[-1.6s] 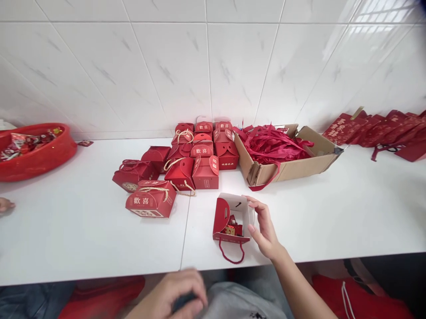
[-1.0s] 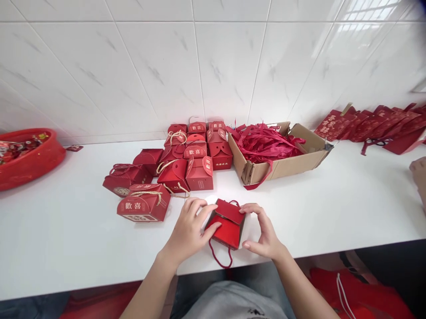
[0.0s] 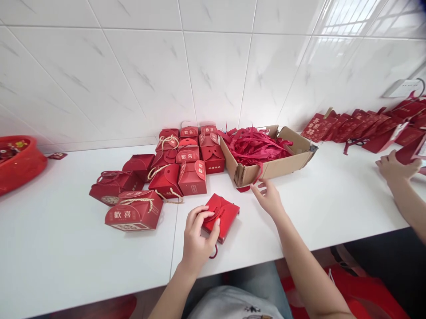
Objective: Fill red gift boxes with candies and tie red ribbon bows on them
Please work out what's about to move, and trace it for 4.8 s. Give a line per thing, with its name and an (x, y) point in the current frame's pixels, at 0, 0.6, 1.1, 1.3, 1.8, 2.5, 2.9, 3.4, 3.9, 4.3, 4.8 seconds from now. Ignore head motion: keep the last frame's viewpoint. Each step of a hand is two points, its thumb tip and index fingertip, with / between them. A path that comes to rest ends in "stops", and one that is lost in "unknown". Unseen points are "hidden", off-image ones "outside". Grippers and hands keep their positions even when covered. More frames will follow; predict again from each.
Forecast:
red satin ribbon: (256, 178) (270, 214) (280, 258) (254, 236) (269, 245) (251, 260) (246, 246) (248, 245) (247, 239) (246, 211) (245, 226)
left hand: (215, 221)/(213, 215) (247, 253)/(248, 257) (218, 291)/(204, 302) (200, 277)/(194, 295) (257, 294)/(264, 285) (217, 231)/(217, 233) (214, 209)/(219, 196) (216, 205)/(219, 204) (211, 191)/(213, 191) (210, 204)/(205, 201) (199, 200)/(196, 199)
right hand: (251, 185)/(256, 182) (271, 250)/(269, 248) (337, 214)/(340, 219) (337, 210)/(326, 209) (236, 272)/(220, 261) (246, 230)/(250, 243) (234, 200)/(238, 210) (226, 200)/(231, 208) (225, 192)/(224, 200) (264, 166)/(259, 171) (214, 195)/(215, 202)

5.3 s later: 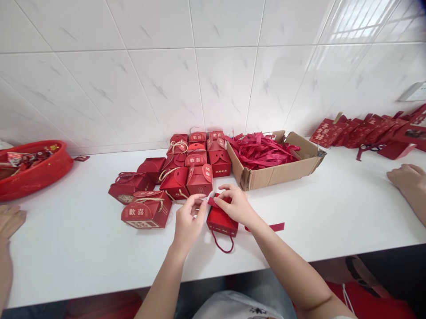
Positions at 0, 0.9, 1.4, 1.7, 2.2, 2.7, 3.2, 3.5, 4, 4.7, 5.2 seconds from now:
red gift box with red cord handle: (223, 216) (223, 214) (223, 214) (223, 214) (223, 214) (223, 214) (223, 214) (223, 214) (223, 214) (226, 207) (226, 205)
red satin ribbon: (252, 227) (226, 204) (222, 202) (221, 203) (222, 201) (220, 202) (226, 181) (219, 171) (219, 170) (228, 174) (223, 176)
left hand: (207, 201)/(206, 198) (173, 175)/(173, 176) (168, 166)/(169, 170) (168, 158)/(170, 163) (170, 149)/(171, 154) (175, 138)/(176, 143) (219, 129)/(213, 136) (243, 131)/(233, 137) (228, 144)/(228, 145) (228, 185)/(231, 189) (219, 148)/(230, 160)
right hand: (215, 198)/(215, 205) (248, 228)/(241, 247) (261, 205)/(254, 208) (258, 197)/(253, 201) (246, 190)/(240, 200) (242, 186)/(238, 191) (228, 161)/(223, 168) (223, 157)/(224, 174) (222, 149)/(223, 170) (231, 155)/(227, 164) (235, 166)/(219, 172)

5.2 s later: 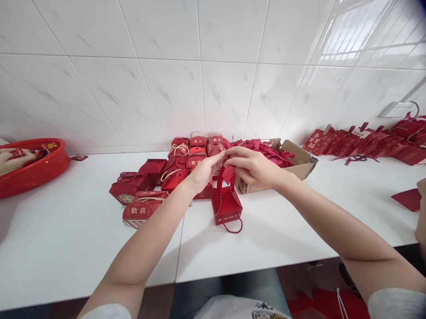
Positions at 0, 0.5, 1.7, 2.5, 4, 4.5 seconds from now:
red satin ribbon: (226, 175) (228, 176) (233, 204) (233, 202) (234, 203) (251, 202)
left hand: (224, 150)/(233, 161) (227, 156)/(231, 161) (191, 199)/(188, 205) (226, 205)/(227, 195) (219, 198)/(215, 205) (239, 210)/(239, 205)
right hand: (238, 166)/(223, 171) (244, 169)/(235, 176) (284, 200)/(280, 207) (237, 211)/(231, 193) (249, 204)/(257, 213) (262, 206)/(257, 208)

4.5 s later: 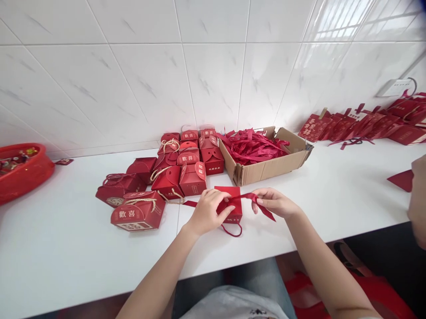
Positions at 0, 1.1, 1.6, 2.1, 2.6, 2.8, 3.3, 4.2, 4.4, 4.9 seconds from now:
red gift box with red cord handle: (228, 205) (227, 209) (230, 208) (231, 209) (229, 209) (230, 210) (228, 210) (225, 212) stops
red satin ribbon: (245, 197) (230, 194) (232, 198) (232, 196) (222, 194) (232, 183) (232, 185) (236, 192) (235, 191) (228, 192)
left hand: (232, 206)/(232, 201) (233, 189)/(232, 189) (220, 196)/(216, 201) (218, 198)/(214, 203) (227, 189)/(226, 198) (233, 174)/(238, 182) (229, 200)/(227, 195) (226, 201)/(228, 201) stops
right hand: (256, 201)/(251, 203) (234, 197)/(232, 201) (235, 199)/(236, 200) (233, 193)/(238, 195) (231, 203)/(227, 206) (228, 200)/(230, 207) (228, 198)/(232, 206) (229, 200)/(243, 199) (229, 200)/(240, 205) (228, 202)/(226, 197)

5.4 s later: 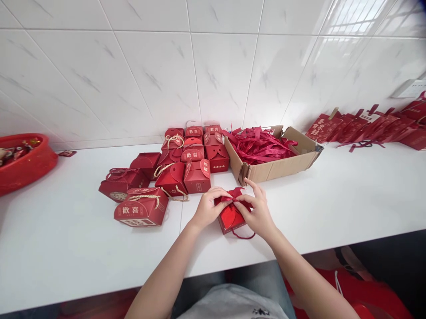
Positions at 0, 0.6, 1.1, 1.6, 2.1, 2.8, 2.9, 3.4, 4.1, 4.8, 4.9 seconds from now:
red satin ribbon: (234, 196) (237, 199) (236, 196) (240, 196) (241, 197) (242, 198) (242, 198) (238, 203) stops
left hand: (231, 200)/(233, 200) (233, 201)/(236, 202) (237, 207)/(231, 201) (235, 202)/(237, 202) (235, 201)/(237, 201) (231, 200)/(235, 203) (232, 200)/(235, 203) (230, 199)/(230, 204) (229, 197)/(233, 194) (235, 197)/(230, 201) (235, 197)/(231, 201)
right hand: (238, 202)/(234, 201) (237, 204)/(236, 210) (240, 199)/(236, 206) (241, 204)/(235, 202) (242, 209)/(238, 203) (242, 212)/(236, 202) (243, 212)/(237, 202) (249, 208)/(246, 198) (235, 202)/(237, 202) stops

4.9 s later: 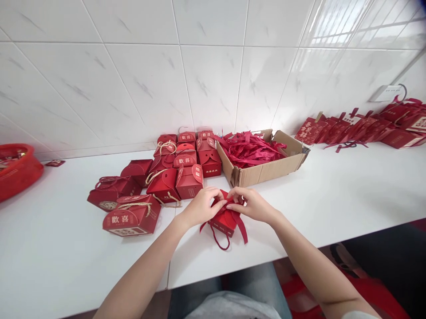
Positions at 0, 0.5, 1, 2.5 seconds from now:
left hand: (226, 201)/(222, 206) (225, 198)/(224, 203) (218, 197)/(218, 202) (215, 201)/(218, 201)
right hand: (229, 206)/(229, 203) (234, 205)/(231, 203) (238, 208)/(222, 207) (236, 207)/(240, 208)

